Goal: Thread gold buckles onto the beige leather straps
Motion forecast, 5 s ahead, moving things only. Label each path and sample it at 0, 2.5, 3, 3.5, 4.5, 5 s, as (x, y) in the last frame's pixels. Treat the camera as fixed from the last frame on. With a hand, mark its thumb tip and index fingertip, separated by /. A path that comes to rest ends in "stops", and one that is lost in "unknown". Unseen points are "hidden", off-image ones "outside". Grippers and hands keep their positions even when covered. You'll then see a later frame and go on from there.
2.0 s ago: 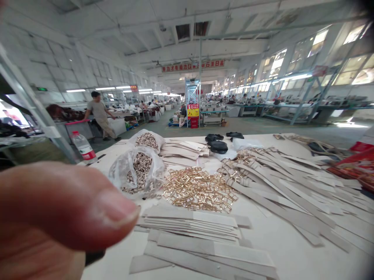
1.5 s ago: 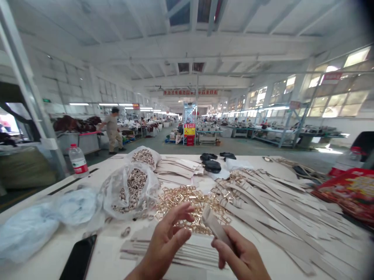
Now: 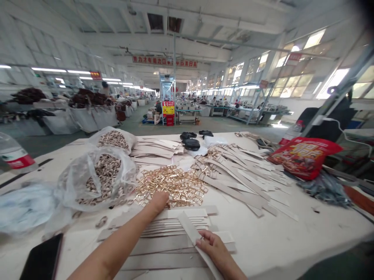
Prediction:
beige leather strap: (198, 241) hidden hidden outside outside outside
gold buckle: hidden hidden hidden hidden (322, 255) (313, 266)

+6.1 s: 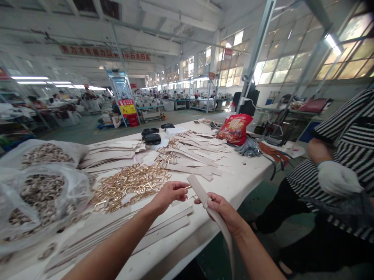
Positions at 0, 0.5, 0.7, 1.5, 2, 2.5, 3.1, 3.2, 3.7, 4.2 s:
beige leather strap: (217, 218) (216, 221) (212, 227) (193, 223) (184, 228) (167, 229) (164, 224) (164, 225) (168, 223) (167, 222)
gold buckle: (190, 192) (184, 186) (185, 192) (187, 203) (176, 207) (161, 217) (156, 201) (155, 200) (157, 201) (146, 209)
left hand: (190, 193)/(191, 189) (179, 189)/(181, 184) (183, 193)/(185, 188) (184, 194)/(187, 197) (176, 203)/(177, 202) (160, 212)/(162, 210) (153, 197)/(155, 199) (153, 198)/(154, 200) (147, 202)/(154, 197) (146, 208)/(146, 211)
right hand: (206, 203)/(202, 201) (209, 212)/(206, 211) (203, 214)/(201, 213) (188, 207)/(187, 210) (178, 211)/(176, 214) (162, 217)/(159, 222) (157, 202)/(161, 212) (156, 202)/(160, 212) (155, 204)/(160, 213) (159, 212)/(166, 219)

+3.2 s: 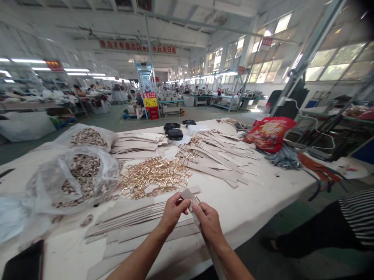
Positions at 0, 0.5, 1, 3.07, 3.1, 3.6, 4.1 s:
beige leather strap: (205, 233) (209, 231) (207, 230) (121, 203) (119, 202) (178, 202) (181, 207)
gold buckle: (193, 202) (195, 204) (182, 210) hidden hidden (179, 207) hidden
left hand: (192, 200)/(192, 202) (188, 204)/(192, 199) (184, 209)/(181, 210) (115, 218)/(120, 221) (122, 218)/(126, 221) (173, 201)/(173, 197) (178, 204)/(178, 201)
right hand: (195, 205)/(198, 217) (195, 207)/(198, 217) (197, 216)/(203, 225) (109, 201)/(113, 196) (119, 201)/(123, 196) (183, 205)/(183, 200) (186, 204)/(186, 198)

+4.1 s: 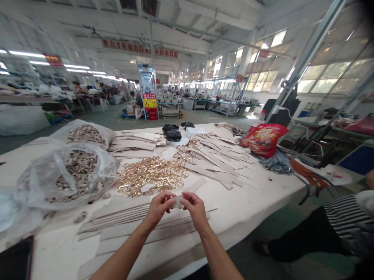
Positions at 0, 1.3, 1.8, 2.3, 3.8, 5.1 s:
beige leather strap: (178, 202) hidden hidden hidden (222, 251) (215, 247)

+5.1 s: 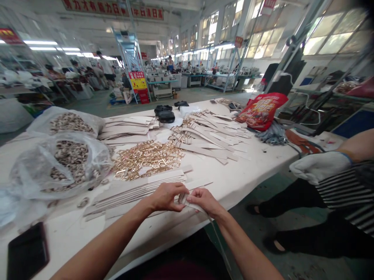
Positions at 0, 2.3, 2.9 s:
beige leather strap: (206, 215) (215, 130) (215, 130)
beige leather strap: hidden (177, 195) (206, 204)
left hand: (182, 206)/(188, 197) (169, 189)/(172, 191) (180, 172)/(182, 168)
right hand: (187, 199)/(191, 201) (180, 194)/(184, 201) (187, 179)/(184, 183)

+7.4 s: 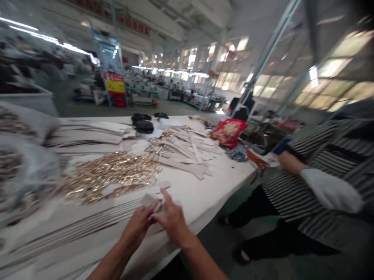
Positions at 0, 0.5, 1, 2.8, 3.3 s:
beige leather strap: (153, 204) (163, 216) (172, 215) (207, 194) (216, 194)
left hand: (162, 201)/(166, 199) (158, 211)/(163, 211) (120, 191)/(120, 192) unknown
right hand: (152, 218)/(159, 194) (155, 211)/(156, 200) (165, 202)/(163, 204) (211, 201)/(206, 197) (223, 202)/(216, 200)

